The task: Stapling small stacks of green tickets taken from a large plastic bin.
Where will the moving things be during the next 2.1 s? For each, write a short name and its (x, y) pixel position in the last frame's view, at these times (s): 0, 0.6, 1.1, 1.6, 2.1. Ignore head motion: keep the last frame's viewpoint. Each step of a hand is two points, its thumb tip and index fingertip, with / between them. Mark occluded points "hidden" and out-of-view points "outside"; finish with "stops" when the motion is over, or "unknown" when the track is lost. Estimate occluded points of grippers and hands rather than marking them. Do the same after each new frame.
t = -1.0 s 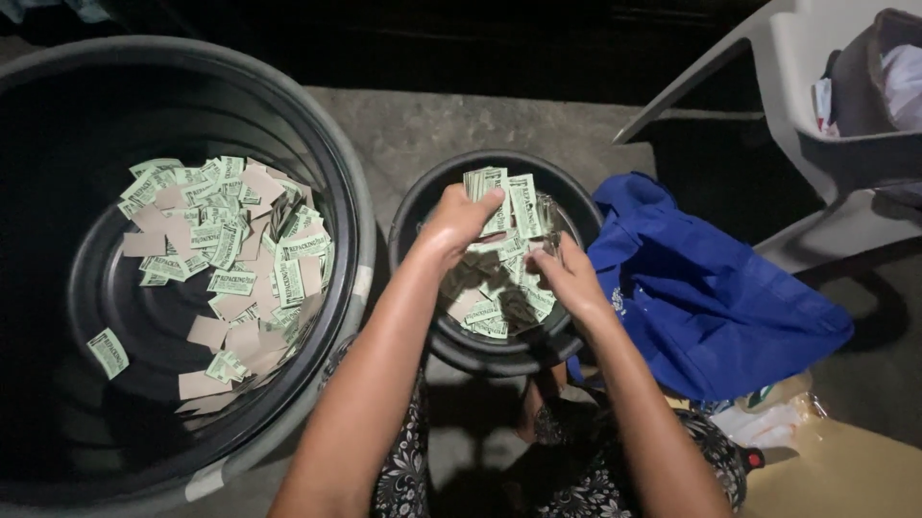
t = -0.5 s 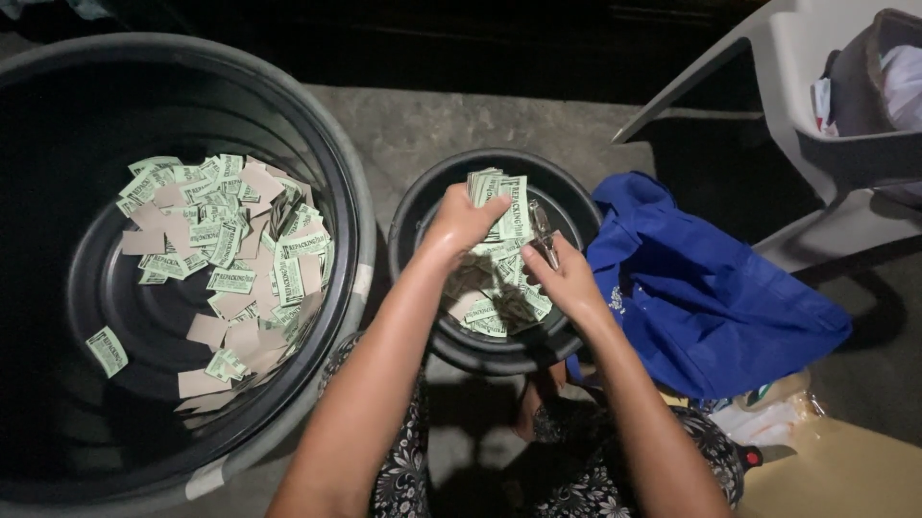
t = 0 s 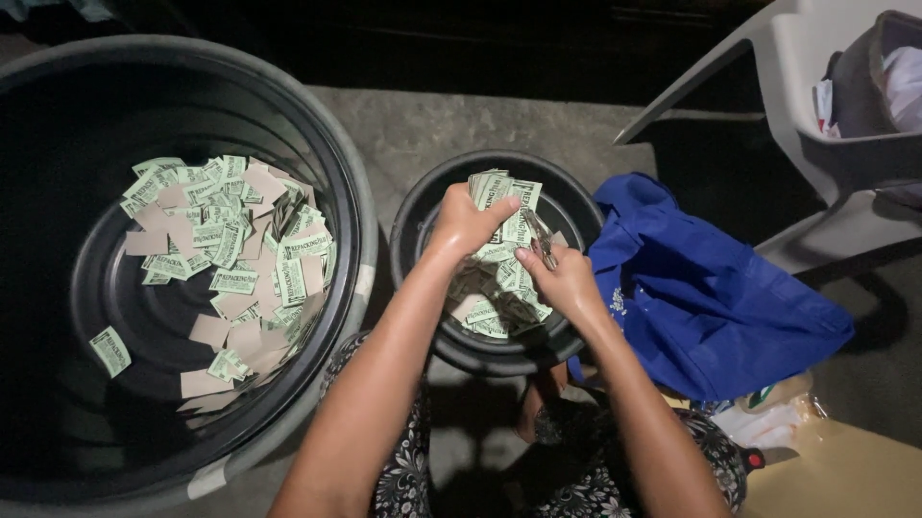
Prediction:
stack of green tickets: (498, 199) (525, 227) (505, 200) (501, 198) (494, 191)
metal stapler: (539, 237) (588, 211) (553, 231) (546, 236) (540, 241)
left hand: (517, 200)/(502, 204) (549, 254)/(534, 252) (524, 197)/(505, 198) (518, 206)/(504, 198) (514, 209)/(494, 197)
right hand: (519, 250)/(536, 270) (539, 231)/(557, 223) (518, 254)/(533, 248) (526, 247)/(533, 248) (518, 258)/(535, 273)

